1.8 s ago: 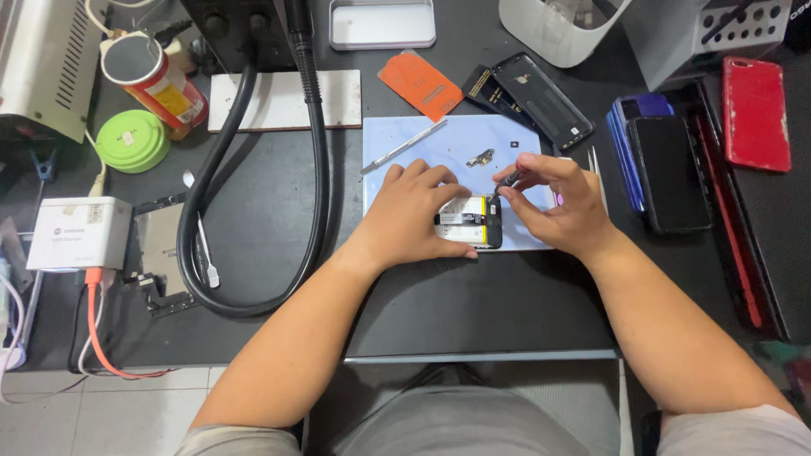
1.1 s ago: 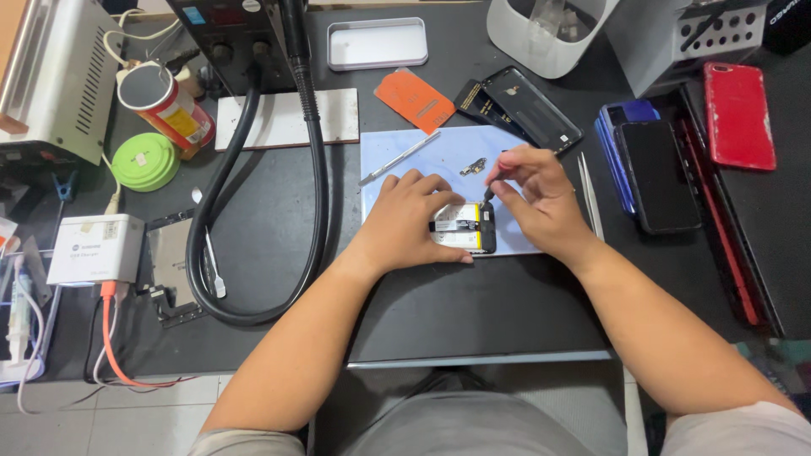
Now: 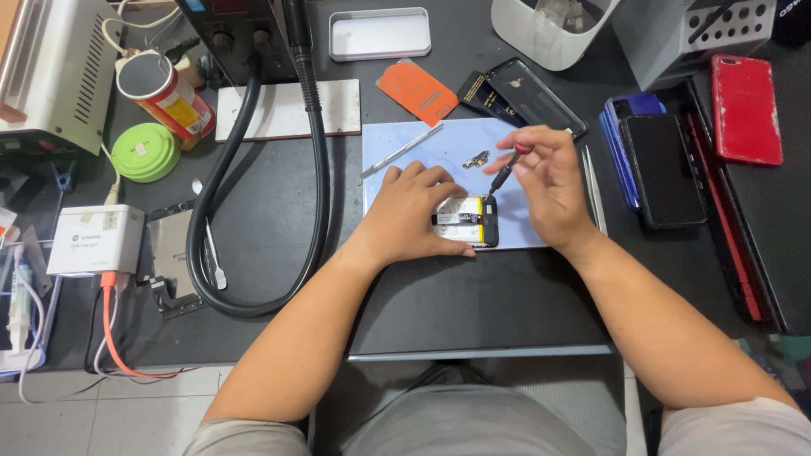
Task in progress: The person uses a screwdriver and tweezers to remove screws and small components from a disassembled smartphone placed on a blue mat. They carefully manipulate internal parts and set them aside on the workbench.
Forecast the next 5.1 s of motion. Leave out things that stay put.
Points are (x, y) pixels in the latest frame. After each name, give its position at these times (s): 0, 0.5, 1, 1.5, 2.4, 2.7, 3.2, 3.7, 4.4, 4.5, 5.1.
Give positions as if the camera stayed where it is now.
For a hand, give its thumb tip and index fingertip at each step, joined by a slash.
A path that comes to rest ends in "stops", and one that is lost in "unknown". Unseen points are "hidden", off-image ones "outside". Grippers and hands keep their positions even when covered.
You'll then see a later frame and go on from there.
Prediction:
black precision screwdriver with red cap: (504, 171) (500, 164) (501, 163) (528, 145) (554, 135) (549, 138) (540, 146) (540, 148) (537, 151) (530, 158) (515, 169)
left hand: (469, 259)/(460, 199) (468, 260)/(460, 197) (468, 260)/(460, 196) (473, 214)/(470, 196) (475, 207)/(474, 198) (481, 207)/(480, 196) (497, 202)/(491, 194) (498, 191)/(491, 185) (479, 249)/(474, 194) (481, 241)/(473, 188) (481, 242)/(478, 189)
right hand: (515, 173)/(521, 142) (494, 185)/(507, 131) (491, 189)/(510, 133) (515, 161)/(564, 106) (539, 145)/(595, 97) (533, 150)/(589, 100) (522, 161)/(574, 106) (523, 162)/(573, 109) (522, 160)/(571, 113) (513, 169)/(557, 120) (499, 179)/(534, 134)

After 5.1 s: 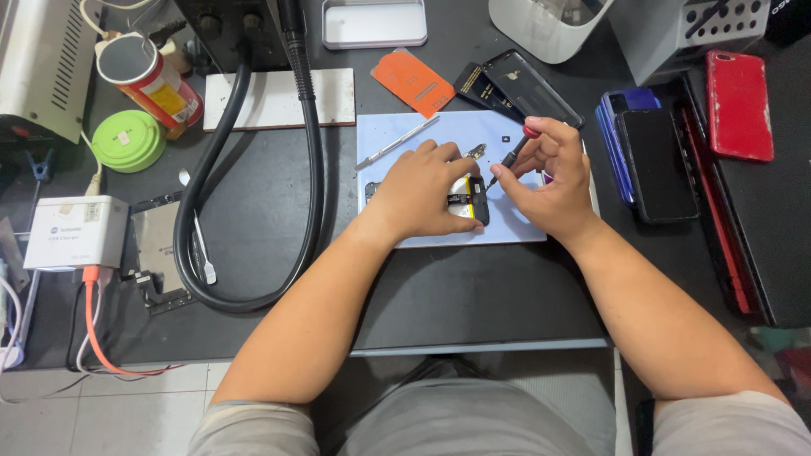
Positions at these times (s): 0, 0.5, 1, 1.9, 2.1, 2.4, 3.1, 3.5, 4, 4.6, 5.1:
black precision screwdriver with red cap: (511, 158) (506, 168) (495, 175) (498, 174) (499, 173) (497, 174) (506, 174) (503, 172) (501, 168) (504, 161) (520, 150)
left hand: (477, 232)/(473, 179) (476, 233)/(472, 177) (474, 232)/(470, 172) (475, 232)/(470, 175) (475, 233)/(470, 179) (475, 233)/(470, 179) (476, 233)/(472, 178) (477, 232)/(472, 178) (477, 233)/(474, 173) (476, 231)/(471, 179) (479, 209)/(473, 203)
right hand: (495, 169)/(530, 123) (490, 179)/(520, 136) (495, 190)/(501, 152) (491, 187)/(504, 153) (490, 193)/(508, 156) (493, 193)/(507, 159) (507, 175)/(522, 144) (500, 183)/(517, 146) (502, 179)/(510, 135) (499, 178)/(517, 126) (514, 161)/(548, 107)

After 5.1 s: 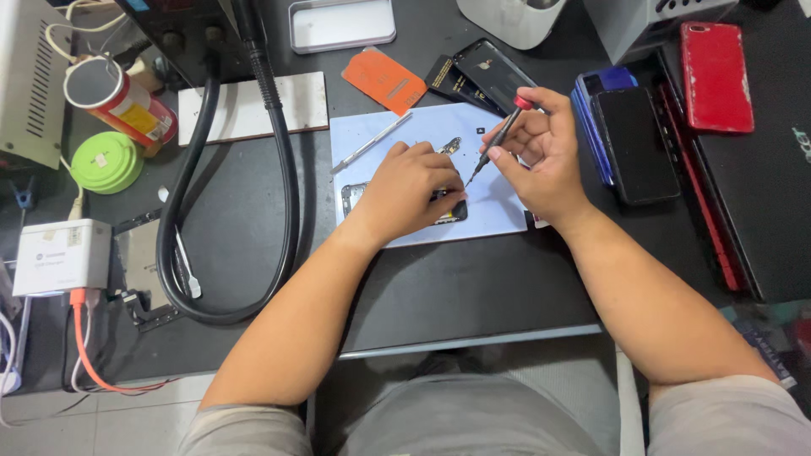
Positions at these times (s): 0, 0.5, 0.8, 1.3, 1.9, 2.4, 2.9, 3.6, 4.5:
black precision screwdriver with red cap: (497, 141) (506, 139) (509, 151) (510, 156) (504, 177) (503, 176) (470, 177) (485, 173) (483, 166)
left hand: (460, 201)/(454, 196) (462, 198)/(456, 191) (467, 187)/(458, 181) (463, 176)/(452, 172) (449, 236)/(440, 169) (455, 228)/(438, 170) (454, 232)/(437, 173) (454, 235)/(434, 174) (451, 232)/(430, 173)
right hand: (492, 151)/(520, 95) (497, 152)/(532, 98) (498, 159)/(531, 116) (500, 158)/(526, 129) (490, 169)/(512, 150) (487, 168)/(508, 154) (456, 181)/(458, 165) (465, 180)/(481, 157) (469, 178)/(471, 145)

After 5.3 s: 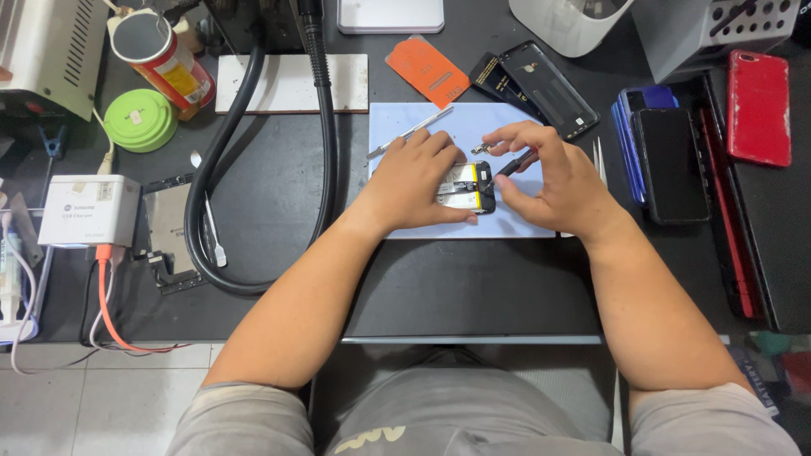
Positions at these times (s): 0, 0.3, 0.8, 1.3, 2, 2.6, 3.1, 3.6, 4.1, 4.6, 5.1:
black precision screwdriver with red cap: (513, 166) (512, 165) (532, 149) (521, 160) (499, 158) (483, 161) (531, 145) (527, 181) (528, 171) (534, 167) (531, 141)
left hand: (471, 226)/(457, 164) (472, 226)/(455, 165) (474, 216)/(463, 169) (469, 218)/(462, 163) (470, 220)/(461, 164) (470, 218)/(463, 159) (471, 208)/(462, 161) (469, 221)/(462, 160) stops
right hand: (501, 180)/(517, 145) (503, 174)/(515, 143) (516, 158)/(546, 125) (507, 169)/(526, 131) (497, 179)/(491, 147) (490, 178)/(482, 155) (528, 160)/(525, 144) (522, 195)/(514, 181) (529, 185)/(524, 170) (528, 180)/(524, 160) (527, 150)/(560, 96)

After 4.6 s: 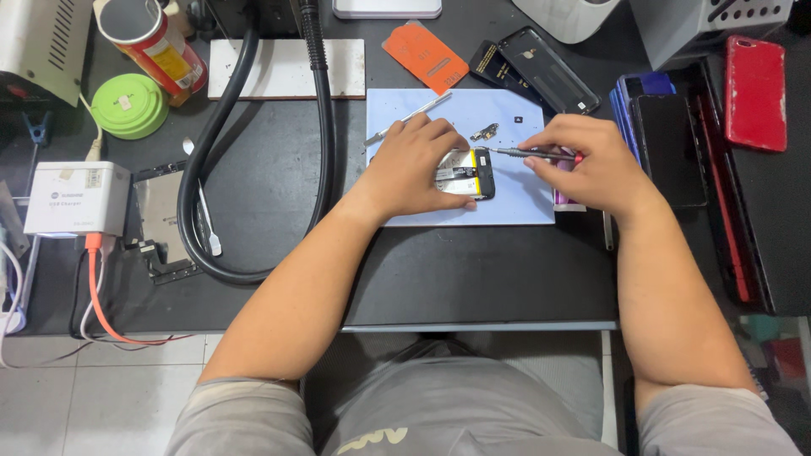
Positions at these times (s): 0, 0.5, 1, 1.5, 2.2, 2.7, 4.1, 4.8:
black precision screwdriver with red cap: (535, 153) (532, 126) (513, 129) (497, 137) (507, 134) (507, 138) (504, 164) (495, 144)
right hand: (528, 166)/(524, 147) (528, 135)/(562, 79) (503, 139)/(537, 99) (496, 149)/(516, 115) (499, 148)/(529, 113) (499, 152)/(526, 119) (483, 173)/(523, 156) (491, 159)/(513, 129)

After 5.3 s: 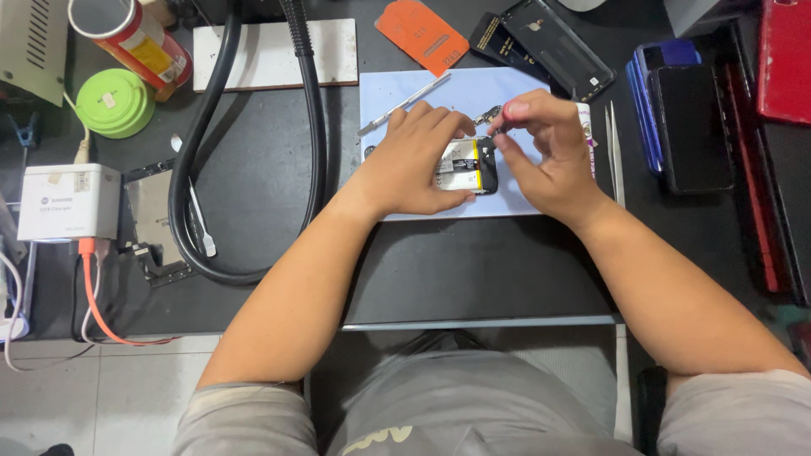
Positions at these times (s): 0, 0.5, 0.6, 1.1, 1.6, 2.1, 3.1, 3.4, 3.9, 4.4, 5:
black precision screwdriver with red cap: (501, 125) (511, 120) (508, 120) (508, 117) (520, 106) (527, 84) (499, 148) (491, 146) stops
opened smartphone with exposed battery: (432, 167) (432, 168) (433, 168) (432, 167) (429, 168) (429, 168) (408, 129) (405, 120) (425, 141) (433, 142) (436, 149)
metal tweezers: (615, 157) (615, 157) (615, 157) (615, 157) (615, 157) (615, 157) (615, 157) (615, 157) (615, 157) (586, 113) (584, 25)
left hand: (465, 201)/(469, 135) (465, 200)/(470, 142) (464, 199)/(469, 143) (467, 203)/(470, 146) (478, 171)/(470, 155) (479, 208)/(477, 134) (429, 82)/(405, 68) (412, 78)/(408, 79) (435, 100)/(408, 80) (441, 96)/(425, 82) (443, 95)/(441, 89)
right hand: (494, 142)/(516, 112) (516, 123)/(540, 97) (508, 126)/(537, 99) (508, 128)/(534, 93) (515, 117)/(562, 81) (531, 100)/(554, 80) (491, 160)/(485, 144) (496, 152)/(504, 128) (614, 136)/(615, 128) (617, 96)/(607, 60) (575, 35)/(567, 19)

